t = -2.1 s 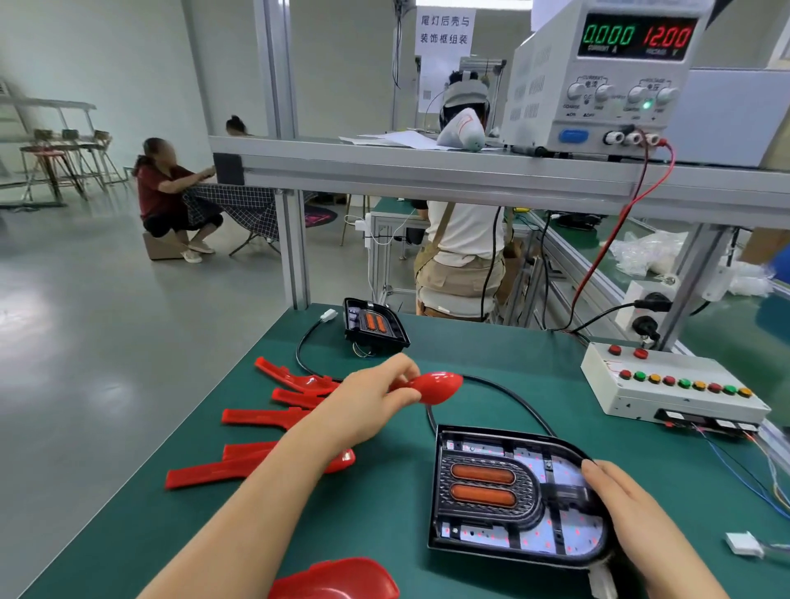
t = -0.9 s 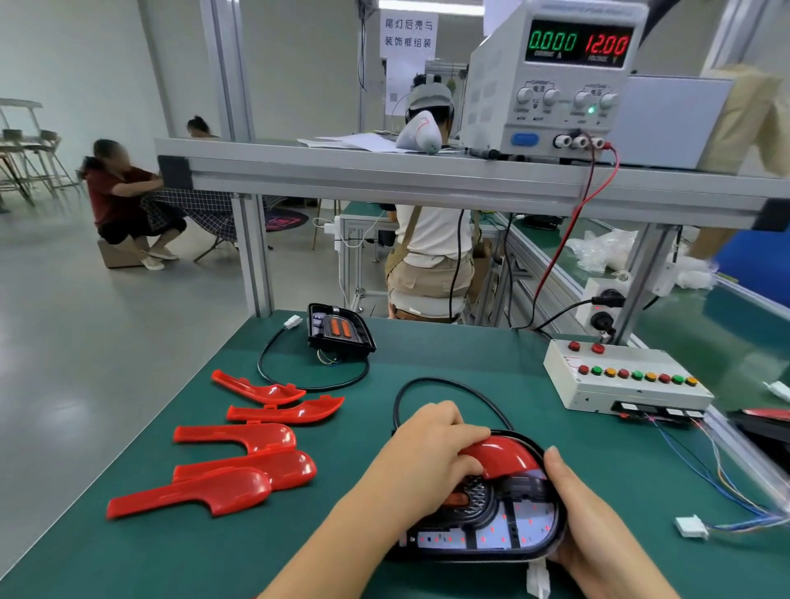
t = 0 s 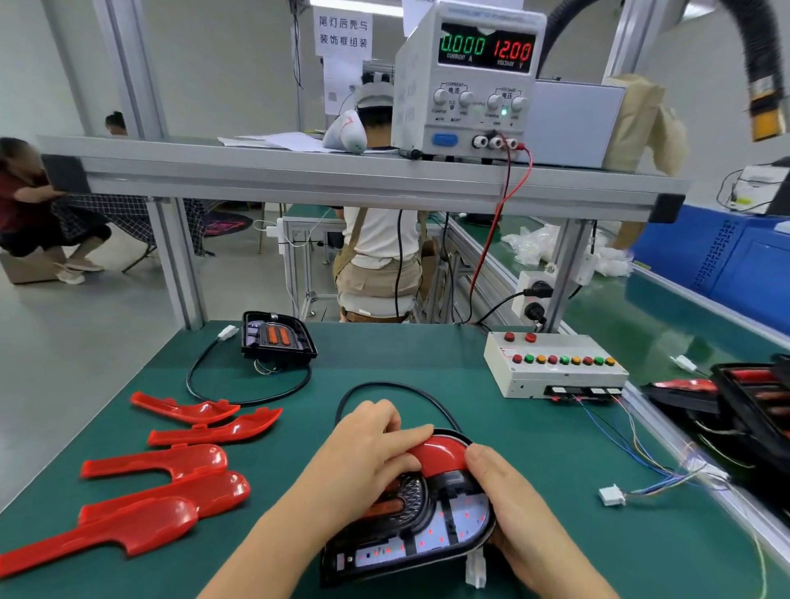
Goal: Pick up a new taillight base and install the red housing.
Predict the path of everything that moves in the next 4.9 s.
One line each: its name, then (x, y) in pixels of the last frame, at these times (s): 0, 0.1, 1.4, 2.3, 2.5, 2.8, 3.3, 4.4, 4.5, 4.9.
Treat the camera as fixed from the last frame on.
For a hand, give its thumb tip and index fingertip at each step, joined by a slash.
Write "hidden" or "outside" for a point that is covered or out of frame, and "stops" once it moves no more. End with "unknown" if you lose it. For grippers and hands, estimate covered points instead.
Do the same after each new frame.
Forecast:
black taillight base with cable: (410, 513) (409, 513) (415, 514) (413, 513) (415, 516) (418, 514) (407, 501) (403, 501) (404, 500) (413, 491)
curved red housing piece: (422, 456) (422, 456) (418, 457) (416, 458) (420, 458) (419, 458) (413, 448) (399, 453) (400, 452) (410, 445)
curved red housing piece: (173, 497) (173, 497) (173, 497) (173, 497) (173, 497) (173, 497) (173, 497) (170, 492) (206, 493) (293, 472)
curved red housing piece: (160, 463) (160, 463) (160, 463) (160, 463) (160, 463) (160, 463) (160, 463) (144, 473) (155, 468) (155, 468)
left hand: (423, 456)/(437, 423) (418, 465)/(432, 434) (418, 415)/(405, 456) (406, 419)/(412, 412) (416, 419)/(408, 432) (421, 420)/(383, 459) (373, 409)/(379, 403) (235, 487)/(251, 471) (269, 485)/(276, 469) (298, 494)/(297, 444)
right hand: (459, 448)/(439, 448) (454, 456)/(439, 448) (473, 441)/(445, 451) (471, 437)/(441, 448) (461, 455)/(445, 444) (456, 466)/(443, 453) (452, 467)/(431, 453) (449, 465)/(427, 451) (450, 464)/(427, 452) (457, 455)/(438, 454)

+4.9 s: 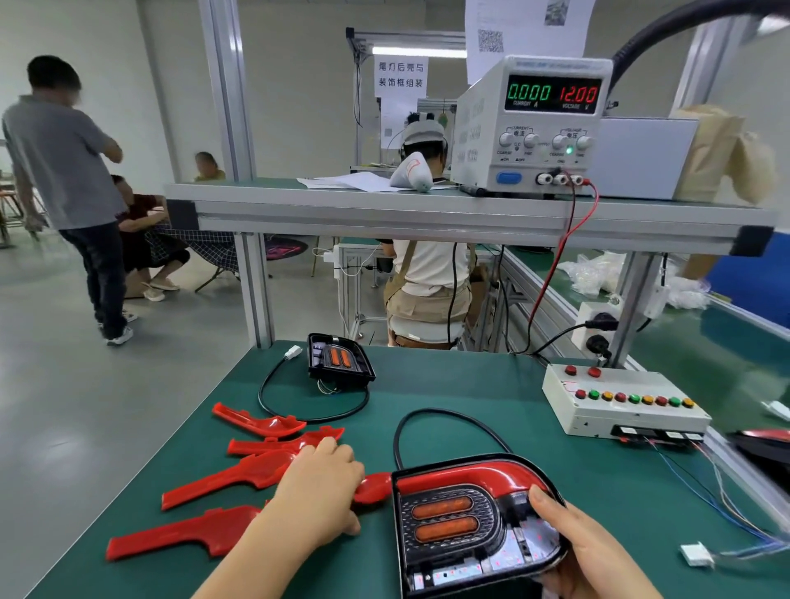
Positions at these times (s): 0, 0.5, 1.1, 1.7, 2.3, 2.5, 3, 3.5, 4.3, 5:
black taillight base with cable: (475, 524) (477, 524) (479, 523) (484, 507) (483, 511) (481, 513) (481, 506) (480, 504) (474, 502) (474, 498)
curved red housing piece: (472, 475) (474, 476) (477, 475) (509, 471) (500, 469) (495, 469) (457, 465) (452, 462) (472, 462) (471, 457)
curved red housing piece: (355, 492) (370, 438) (411, 420) (451, 458) (453, 455) (452, 455) (481, 482) (478, 482) (506, 523) (505, 521)
left hand: (360, 514)/(358, 464) (379, 439)/(380, 411) (431, 421)/(419, 369) (478, 492)/(468, 435) (462, 463)/(454, 432) (453, 461)/(445, 423) (494, 509)/(487, 489) (478, 508)/(474, 477) outside/(504, 535) (511, 586)/(512, 537)
right hand: (522, 491)/(499, 488) (520, 495)/(501, 496) (540, 475)/(509, 508) (554, 485)/(502, 493) (561, 481)/(503, 495) (558, 482)/(503, 497) (555, 482)/(501, 497) (552, 478)/(497, 496) (550, 478)/(494, 495) (532, 491)/(504, 474)

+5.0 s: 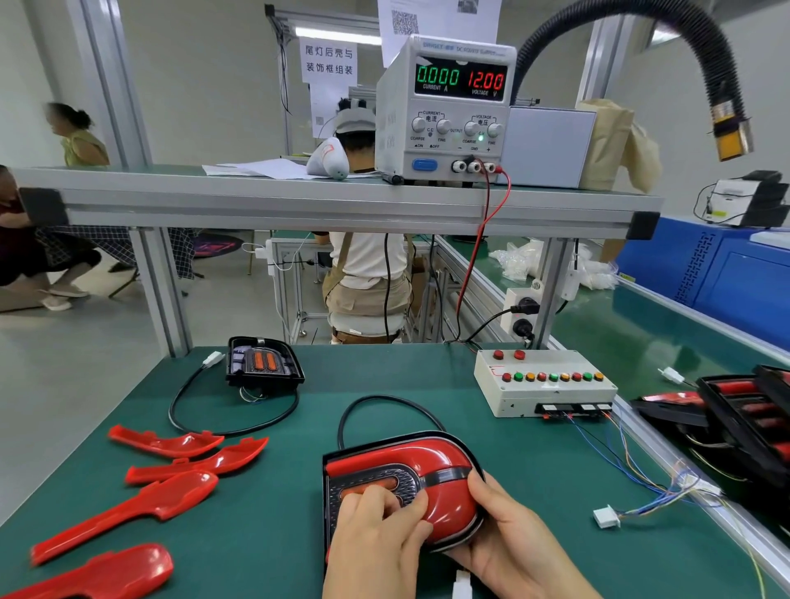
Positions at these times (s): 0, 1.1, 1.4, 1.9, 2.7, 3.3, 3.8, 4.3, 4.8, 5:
black taillight base with cable: (401, 497) (425, 478) (431, 481) (440, 490) (435, 475) (445, 474) (427, 492) (413, 513) (379, 500) (361, 515)
curved red housing piece: (397, 455) (419, 438) (421, 440) (424, 442) (411, 431) (419, 431) (403, 449) (398, 458) (342, 487) (325, 501)
curved red housing piece: (432, 515) (432, 502) (443, 503) (470, 516) (469, 494) (479, 493) (457, 517) (441, 532) (415, 494) (402, 513)
left hand: (440, 579)/(439, 530) (351, 471)/(331, 448) (387, 479)/(395, 486) (460, 544)/(433, 467) (459, 541)/(432, 466) (463, 562)/(431, 479) (378, 473)/(340, 439) (421, 465)/(407, 449) (363, 458)/(333, 439) (357, 468)/(344, 440)
right hand: (456, 481)/(432, 467) (465, 482)/(453, 461) (504, 450)/(475, 439) (515, 446)/(481, 450) (471, 462)/(474, 433) (485, 459)/(478, 436) (471, 465)/(465, 440) (447, 473)/(448, 437) (457, 482)/(453, 461) (480, 483)/(472, 469)

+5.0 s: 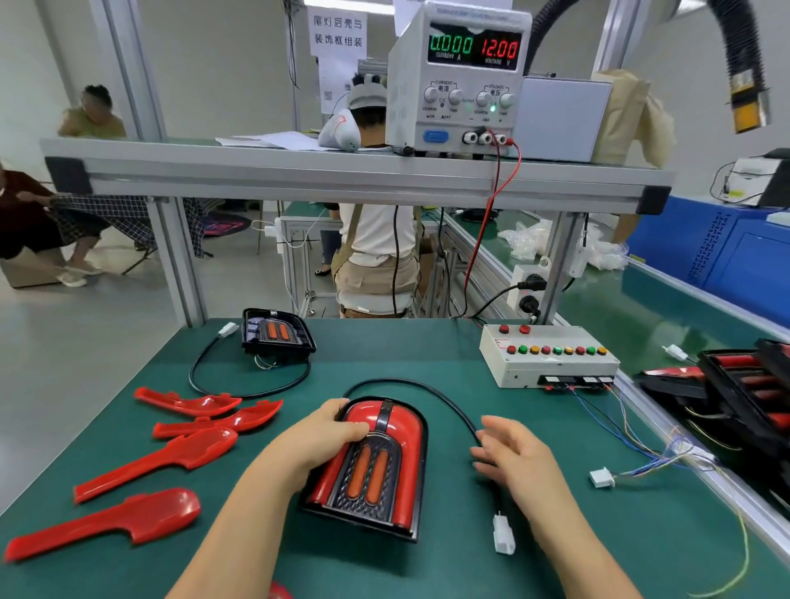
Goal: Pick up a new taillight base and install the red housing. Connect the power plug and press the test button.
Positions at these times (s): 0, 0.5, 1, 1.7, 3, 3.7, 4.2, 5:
curved red housing piece: (338, 452) (339, 450) (361, 438) stops
curved red housing piece: (409, 466) (408, 465) (426, 497) stops
white test connector with colored wires: (601, 478) (601, 478) (601, 478) (601, 478) (532, 413) (524, 422) (522, 421) (520, 427)
left hand: (367, 428)/(354, 404) (371, 421)/(340, 399) (453, 408)/(480, 368) (477, 416)/(490, 396) (482, 383)/(487, 378) (500, 404)/(504, 399) (511, 416)/(511, 403) (522, 423)/(517, 415)
right hand: (482, 444)/(475, 431) (502, 485)/(497, 459) (505, 439)/(499, 422) (634, 467)/(605, 431) (547, 416)/(539, 415) (540, 425)/(536, 422) (538, 425)/(536, 422) (536, 438)/(533, 436)

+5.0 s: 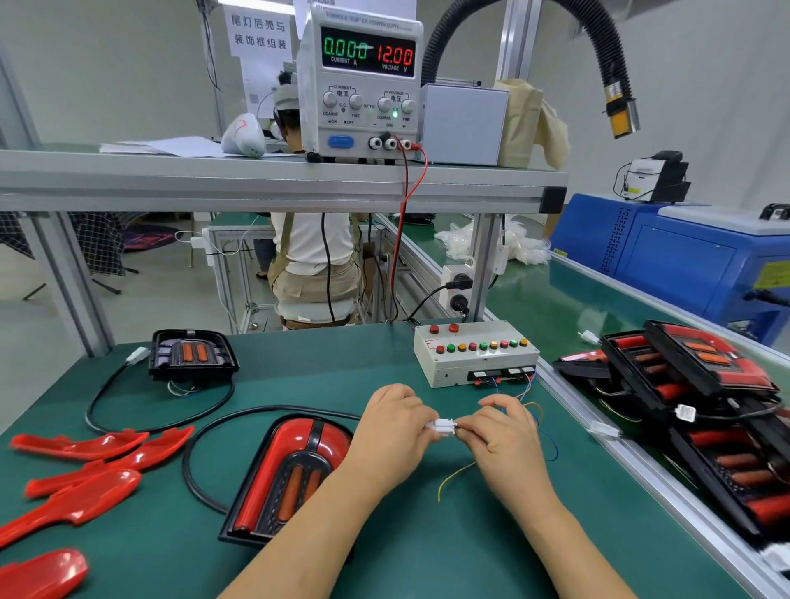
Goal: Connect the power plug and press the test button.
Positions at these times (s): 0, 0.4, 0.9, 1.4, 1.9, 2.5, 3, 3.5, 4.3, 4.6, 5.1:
black taillight base with cable: (293, 482) (293, 482) (293, 482) (324, 479) (354, 454) stops
curved red housing piece: (267, 467) (267, 467) (279, 462) (291, 457) (318, 439) stops
curved red housing piece: (338, 447) (338, 447) (338, 447) (364, 470) (390, 443) stops
white test connector with colored wires: (447, 426) (447, 428) (466, 434) stops
left hand: (445, 422)/(442, 415) (447, 422)/(434, 424) (366, 389)/(361, 369) (305, 455)/(294, 481) (313, 438)/(326, 454) (308, 436)/(323, 444) (306, 438)/(320, 443) (306, 439)/(319, 442) stops
right hand: (460, 435)/(458, 434) (460, 441)/(458, 439) (485, 424)/(471, 417) (400, 468)/(381, 457) (461, 389)/(449, 362) (461, 378)/(441, 340) (461, 376)/(442, 340) (461, 387)/(445, 341) (486, 376)/(464, 339) (487, 375)/(465, 340) (513, 373)/(510, 344)

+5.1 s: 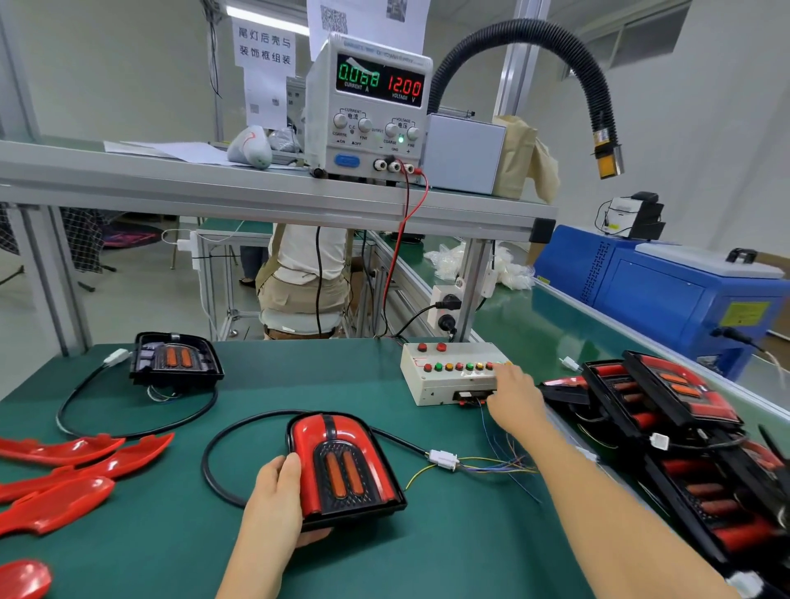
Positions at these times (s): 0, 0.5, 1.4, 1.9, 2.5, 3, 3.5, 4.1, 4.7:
black taillight base with cable: (343, 469) (343, 467) (343, 468) (356, 466) (399, 458) stops
curved red housing piece: (307, 456) (306, 454) (307, 455) (320, 454) (366, 447) stops
curved red housing piece: (375, 462) (374, 460) (375, 462) (388, 459) (429, 451) stops
left hand: (292, 450)/(299, 453) (294, 449)/(299, 451) (291, 448)/(297, 452) (310, 451)/(312, 448) (357, 443)/(356, 436) (357, 441)/(350, 435) stops
right hand: (497, 395)/(495, 366) (517, 391)/(501, 358) (515, 395)/(502, 359) (514, 388)/(502, 364) (511, 388)/(500, 360) (512, 389)/(501, 358) (510, 392)/(500, 357) (475, 393)/(457, 354) (476, 396)/(451, 356)

